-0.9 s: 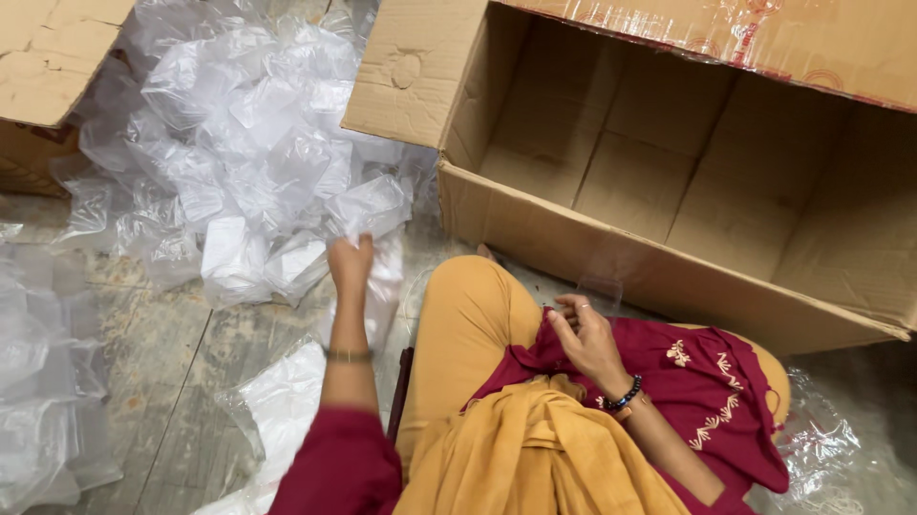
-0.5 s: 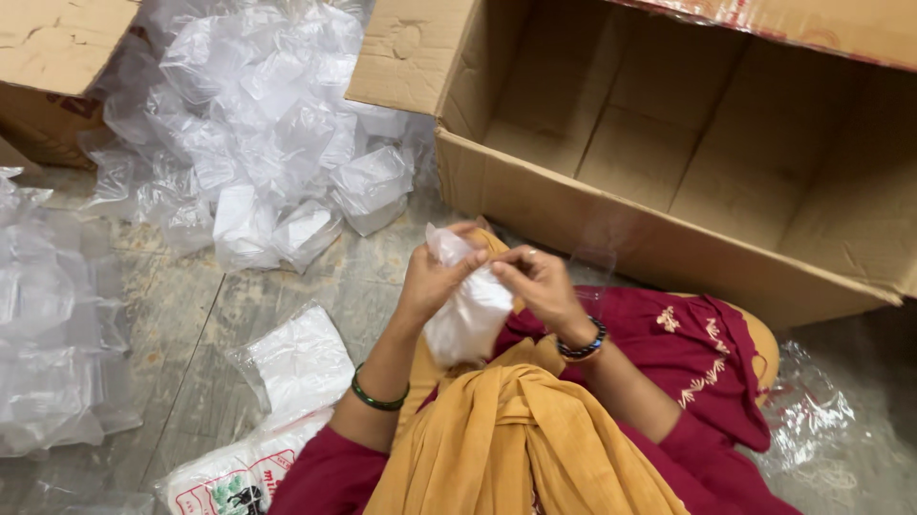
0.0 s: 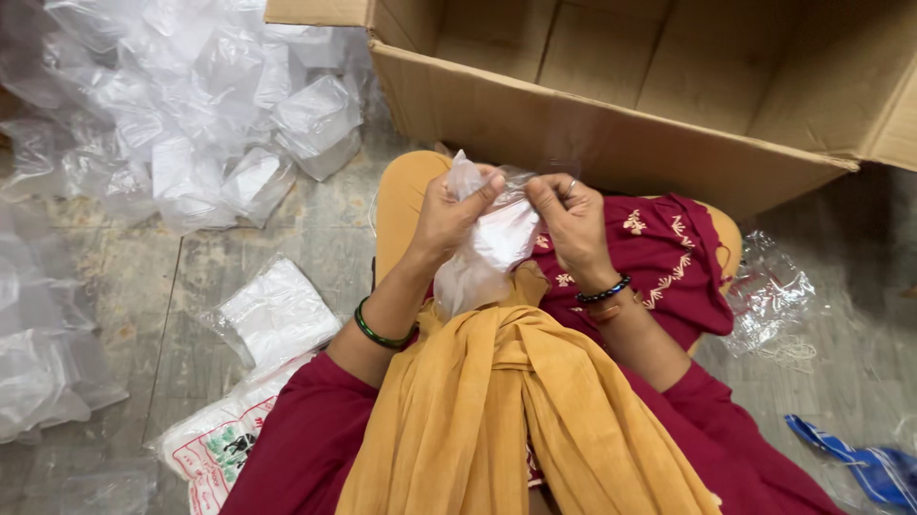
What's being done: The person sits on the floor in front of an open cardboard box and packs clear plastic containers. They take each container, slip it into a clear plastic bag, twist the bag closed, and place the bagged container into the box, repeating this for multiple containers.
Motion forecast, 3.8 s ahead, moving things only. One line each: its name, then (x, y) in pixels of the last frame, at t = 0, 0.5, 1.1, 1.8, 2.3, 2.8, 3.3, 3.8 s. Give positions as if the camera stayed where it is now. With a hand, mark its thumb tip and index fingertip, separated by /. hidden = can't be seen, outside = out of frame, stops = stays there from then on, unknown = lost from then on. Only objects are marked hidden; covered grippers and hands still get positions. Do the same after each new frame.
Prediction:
large open cardboard box: (616, 79) (616, 79) (616, 79) (616, 79) (616, 79) (616, 18) (647, 29) outside
bunch of clear plastic bags: (473, 265) (457, 291) (503, 227) (406, 311) (344, 219) (416, 211) (542, 210) (533, 218)
clear plastic container: (565, 154) (565, 154) (554, 202) (455, 252) (337, 117) (305, 100) stops
single clear plastic bag: (504, 222) (502, 268) (541, 182) (449, 251) (334, 120) (305, 100) stops
left hand: (498, 182)/(498, 186) (487, 228)/(495, 244) (556, 182)/(558, 188) (414, 225)/(420, 237) (288, 116)/(316, 134) (412, 143)/(422, 131) (560, 122)/(568, 142) (532, 126)/(550, 139)
right hand: (535, 185)/(528, 190) (531, 233)/(530, 235) (581, 164)/(578, 178) (473, 218)/(458, 227) (489, 140)/(499, 109) (598, 131)/(608, 111) (603, 103)/(630, 70) (575, 93)/(606, 53)

